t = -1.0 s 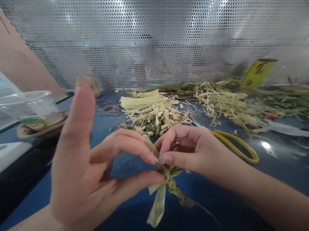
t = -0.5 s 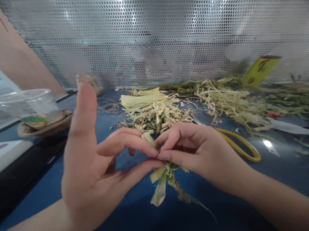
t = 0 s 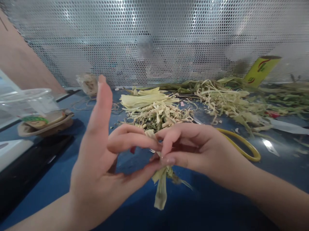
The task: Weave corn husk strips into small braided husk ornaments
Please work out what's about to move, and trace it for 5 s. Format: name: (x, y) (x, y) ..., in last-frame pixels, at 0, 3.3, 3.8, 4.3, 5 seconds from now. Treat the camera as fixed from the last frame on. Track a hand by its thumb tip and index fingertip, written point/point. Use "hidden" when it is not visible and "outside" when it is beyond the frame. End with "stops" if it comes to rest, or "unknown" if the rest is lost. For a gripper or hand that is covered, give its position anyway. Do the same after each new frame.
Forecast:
braided corn husk ornament: (167, 171) (159, 166) (160, 151) (162, 152) (165, 155)
left hand: (157, 158)/(105, 80) (135, 151)/(145, 146) unknown
right hand: (160, 160)/(168, 159) (165, 164)/(157, 121) (166, 149)/(162, 121) (166, 148)/(164, 138) (169, 146)/(169, 133)

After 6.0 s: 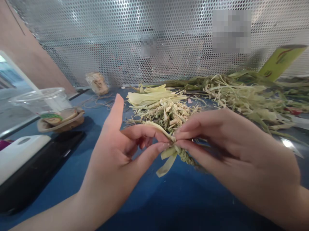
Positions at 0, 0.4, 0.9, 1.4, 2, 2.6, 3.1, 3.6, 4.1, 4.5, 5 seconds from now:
braided corn husk ornament: (178, 150) (177, 151) (179, 151) (180, 153) (175, 156) (174, 157) (177, 157) (172, 159) (175, 162) (176, 164) (180, 160)
left hand: (168, 141)/(117, 95) (165, 140)/(129, 103) (172, 144)/(140, 107) (170, 143)/(140, 101) (169, 135)/(141, 111) (171, 136)/(141, 112) (166, 135)/(146, 118) (164, 138)/(141, 112) (167, 141)/(141, 111) (170, 139)/(138, 106) (167, 144)/(134, 100)
right hand: (182, 143)/(183, 135) (182, 146)/(181, 141) (185, 142)/(185, 141) (188, 143)/(187, 142) (193, 149)/(170, 145) (186, 148)/(169, 146) (185, 146)/(175, 149) (183, 151)/(173, 153) (183, 140)/(172, 143) (186, 143)/(181, 152) (189, 144)/(190, 156)

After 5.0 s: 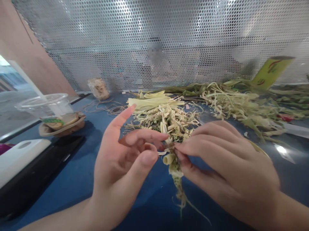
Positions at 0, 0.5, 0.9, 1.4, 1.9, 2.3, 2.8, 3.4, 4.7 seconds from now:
braided corn husk ornament: (174, 164) (162, 152) (164, 148) (159, 152) (159, 146) (160, 150) (161, 156) (156, 158) (161, 151)
left hand: (162, 150)/(134, 109) (158, 147)/(133, 105) (160, 157)/(144, 113) (159, 153)/(147, 112) (158, 142)/(136, 111) (160, 148)/(142, 112) (162, 138)/(145, 111) (161, 143)/(147, 109) (169, 156)/(149, 111)
right hand: (183, 150)/(185, 161) (174, 147)/(164, 139) (175, 146)/(169, 142) (172, 144)/(167, 147) (167, 140)/(160, 135) (168, 142)/(165, 145) (171, 145)/(165, 147) (169, 137)/(165, 143) (161, 151)/(164, 152)

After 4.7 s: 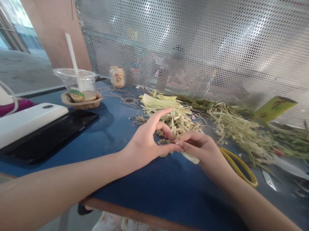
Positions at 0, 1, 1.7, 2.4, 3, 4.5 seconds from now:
braided corn husk ornament: (175, 142) (180, 138) (178, 142) (175, 140) (176, 147) (195, 177)
left hand: (181, 148)/(172, 108) (182, 145)/(153, 101) (178, 151)/(175, 109) (172, 139)/(162, 98) (175, 143)/(189, 107) unknown
right hand: (176, 142)/(177, 144) (174, 148)/(184, 148) (174, 149)/(182, 151) (179, 140)/(173, 130) (177, 140)/(177, 140) (189, 169)/(191, 164)

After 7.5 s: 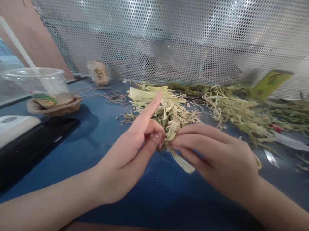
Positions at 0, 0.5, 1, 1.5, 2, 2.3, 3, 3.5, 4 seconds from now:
braided corn husk ornament: (168, 143) (170, 145) (181, 157) (170, 138) (169, 147) (166, 145) (171, 147) (174, 155) (179, 200)
right hand: (180, 144)/(172, 148) (182, 142)/(176, 146) (182, 148)/(178, 154) (184, 151)/(172, 159) (175, 146)/(175, 148) (177, 145)/(178, 145) (178, 142)/(175, 131) (176, 160)/(170, 131) (187, 183)/(169, 144)

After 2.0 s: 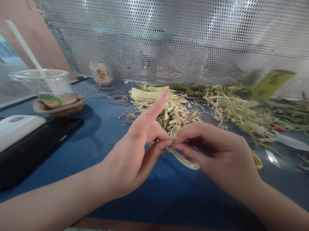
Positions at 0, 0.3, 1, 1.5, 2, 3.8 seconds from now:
braided corn husk ornament: (171, 145) (169, 143) (174, 145) (176, 152) (181, 193) (168, 153)
left hand: (167, 142)/(183, 88) (170, 148)/(176, 83) (173, 141)/(147, 87) unknown
right hand: (177, 145)/(177, 147) (179, 144)/(180, 144) (180, 141)/(177, 130) (178, 157)/(172, 130) (188, 179)/(172, 141) (172, 152)/(165, 141)

